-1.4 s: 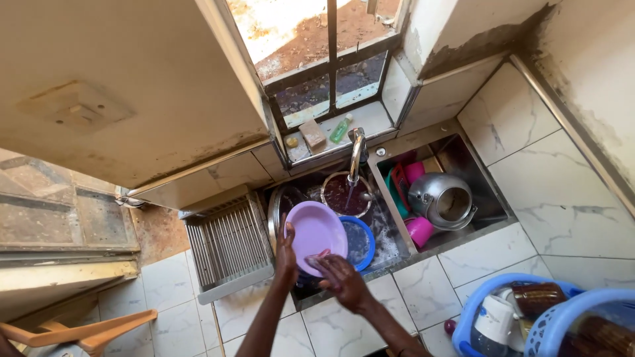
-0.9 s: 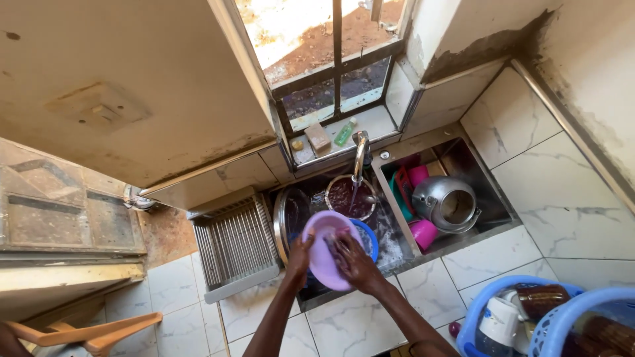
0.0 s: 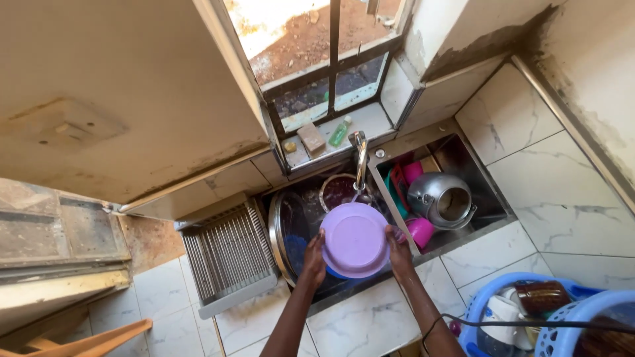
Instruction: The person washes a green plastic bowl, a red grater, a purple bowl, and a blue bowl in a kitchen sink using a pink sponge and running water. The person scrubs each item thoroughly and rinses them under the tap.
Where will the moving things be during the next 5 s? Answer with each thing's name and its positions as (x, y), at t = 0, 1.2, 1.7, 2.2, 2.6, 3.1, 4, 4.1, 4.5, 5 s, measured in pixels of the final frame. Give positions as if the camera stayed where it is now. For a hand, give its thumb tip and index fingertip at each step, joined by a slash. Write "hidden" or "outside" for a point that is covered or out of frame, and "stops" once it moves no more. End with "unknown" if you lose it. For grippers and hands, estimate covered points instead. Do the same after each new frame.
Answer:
purple plastic bowl: (355, 239) (363, 254) (370, 249) (362, 273) (355, 260) (338, 256) (333, 250) (338, 260) (352, 271) (348, 246)
pink sponge: (396, 235) (373, 230) (391, 254) (352, 237) (373, 236) (347, 241) (361, 261) (371, 251) (370, 258) (359, 259)
left hand: (323, 229)/(330, 231) (370, 263)/(371, 251) (365, 270)/(367, 252) (343, 244)/(359, 237) (343, 252)/(352, 250) (322, 255)/(330, 247) (309, 266)/(315, 257) (309, 267)/(318, 260) (342, 239)/(342, 242) (335, 248)/(331, 240)
right hand: (387, 228)/(383, 231) (376, 230)/(374, 231) (387, 228)/(384, 228) (348, 244)/(343, 227) (366, 217)/(357, 213) (336, 235)/(334, 217) (373, 239)/(365, 239) (364, 227)/(355, 231) (346, 241)/(342, 241) (354, 239)/(346, 238)

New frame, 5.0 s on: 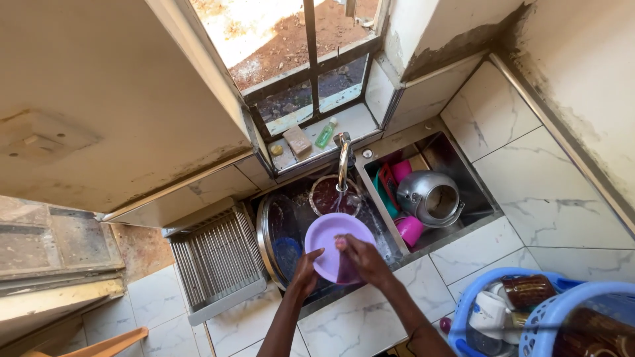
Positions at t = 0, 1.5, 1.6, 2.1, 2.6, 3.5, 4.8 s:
purple plastic bowl: (338, 248) (385, 189) stops
blue plastic bowl: (339, 233) (339, 233) (339, 233) (339, 227) (339, 196) (317, 256) (314, 320)
pink sponge: (346, 261) (415, 245) (406, 251) (409, 253) (391, 246) (330, 256) (321, 272)
left hand: (323, 250)/(320, 243) (328, 247)/(321, 237) (313, 249)/(310, 235) (320, 238)/(316, 233) (323, 232)/(315, 238) (296, 236)/(305, 244) (297, 242)/(294, 236)
right hand: (341, 241)/(333, 240) (430, 238)/(428, 239) (425, 237)/(413, 236) (422, 243)/(416, 237) (402, 236)/(396, 230) (329, 263)/(320, 251) (329, 283)/(324, 272)

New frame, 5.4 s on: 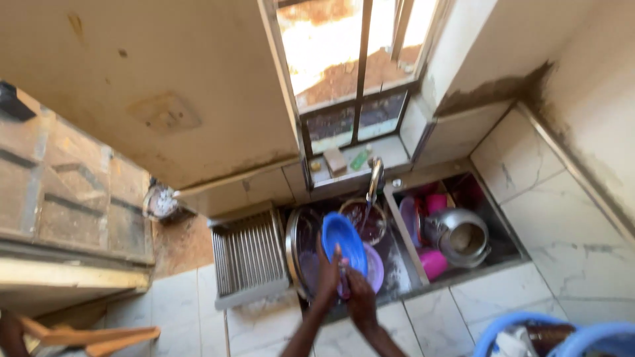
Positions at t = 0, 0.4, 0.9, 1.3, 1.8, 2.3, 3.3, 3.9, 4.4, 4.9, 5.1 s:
blue plastic bowl: (344, 247) (348, 244) (349, 254) (361, 269) (364, 277) (353, 260) (357, 250) (358, 261) (367, 277) (350, 282) (343, 269)
pink sponge: (344, 279) (347, 277) (334, 254) (345, 263) (370, 259) (364, 273) (350, 283) (401, 256) (377, 256) (357, 250) (348, 254)
left hand: (337, 245)/(319, 233) (340, 245)/(330, 239) (327, 230)/(335, 234) (342, 242)/(352, 249) (347, 269)/(353, 259) (331, 258)/(330, 235) (338, 256)/(329, 238) (354, 284)/(361, 273) (352, 256)/(360, 271) (339, 260)/(349, 281) (337, 255)/(347, 277)
right hand: (347, 285)/(345, 268) (345, 279)/(343, 262) (335, 270)/(327, 257) (343, 261)/(340, 246) (370, 250)/(373, 231) (367, 263)/(381, 256) (345, 277)/(343, 271) (407, 248)/(398, 242) (381, 246)/(385, 232) (360, 245)/(358, 234) (348, 256)/(353, 236)

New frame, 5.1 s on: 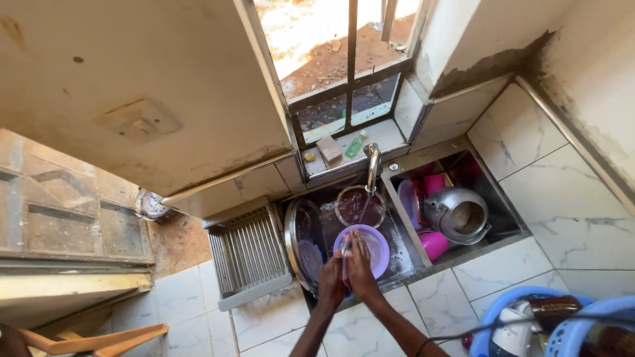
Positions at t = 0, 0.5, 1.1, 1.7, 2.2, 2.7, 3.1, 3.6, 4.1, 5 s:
blue plastic bowl: (345, 268) (350, 259) (352, 264) (358, 254) (351, 274) (357, 258) (359, 260) (376, 248) (406, 232) (411, 207)
pink sponge: (348, 250) (377, 244) (359, 238) (381, 253) (357, 248) (370, 236) (375, 236) (365, 270) (411, 271) (456, 274)
left hand: (337, 254)/(350, 275) (330, 275)/(335, 290) (338, 258)/(349, 268) (336, 264)/(342, 265) (336, 255)/(339, 269) (333, 251)/(347, 254) (328, 252)/(340, 254) (358, 223)/(348, 229) (385, 220)/(384, 220) (402, 210)/(384, 193)
right hand: (348, 252)/(352, 232) (369, 226)/(368, 233) (350, 226)/(347, 221) (383, 240)/(366, 233) (343, 234)/(337, 240) (366, 221)/(358, 220) (365, 217)/(359, 219) (356, 256)/(353, 246) (401, 259)/(397, 247) (468, 255)/(453, 243)

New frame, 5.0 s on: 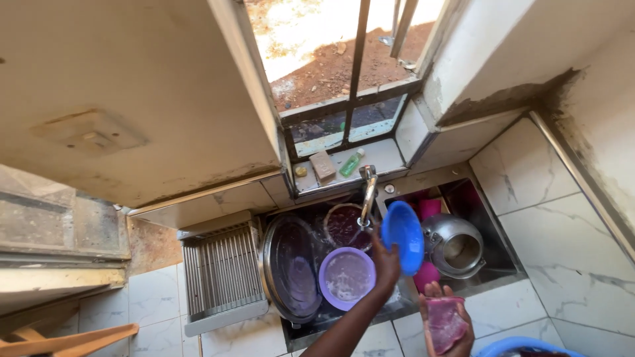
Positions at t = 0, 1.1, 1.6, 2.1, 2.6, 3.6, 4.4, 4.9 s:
blue plastic bowl: (403, 237) (404, 224) stops
purple plastic bowl: (347, 278) (361, 278) (358, 275) (346, 276) (332, 278) (312, 274) (305, 277) (315, 264)
pink sponge: (446, 323) (425, 323) (421, 327) (398, 301) (328, 293) (327, 289) (321, 289) (315, 284)
left hand: (394, 243)/(376, 222) (341, 262)/(333, 250) (334, 260)/(338, 255) (326, 267)/(321, 265) (316, 271)/(314, 274) (301, 259)/(300, 252) (297, 265)/(296, 257) (303, 261)/(300, 252)
right hand: (460, 305)/(445, 287) (436, 300)/(421, 289) (431, 304)/(417, 294) (404, 284)/(394, 272) (330, 299)/(320, 292) (339, 301)/(323, 283) (334, 306)/(320, 293) (325, 294)/(320, 287)

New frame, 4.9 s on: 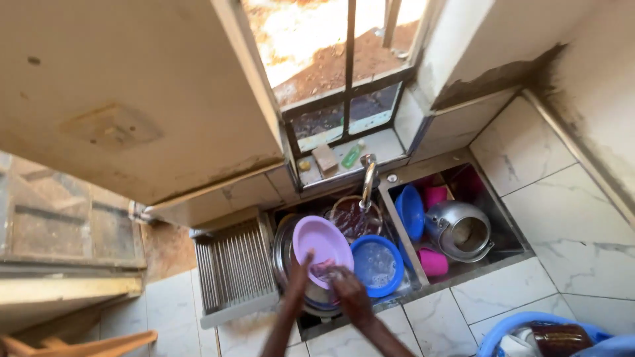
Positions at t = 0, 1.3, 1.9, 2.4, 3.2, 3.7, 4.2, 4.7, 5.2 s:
purple plastic bowl: (322, 251) (342, 280) (340, 252) (337, 258) (349, 271) (348, 279) (341, 293) (345, 283) (332, 285)
pink sponge: (323, 271) (343, 256) (350, 278) (343, 293) (362, 285) (361, 256) (345, 261) (377, 271) (371, 282)
left hand: (311, 249)/(307, 241) (319, 279)/(326, 258) (332, 265)/(316, 254) (317, 265)/(316, 262) (330, 267)/(341, 269) (345, 287)/(347, 271) (334, 272)/(344, 275) (315, 267)/(328, 275) (307, 279)/(320, 277)
right hand: (334, 280)/(328, 273) (339, 254)/(346, 231) (346, 265)/(350, 264) (338, 280)/(338, 275) (366, 254)/(361, 242) (363, 238)/(355, 239) (333, 258)/(344, 270) (385, 243)/(385, 270) (370, 253)/(364, 268)

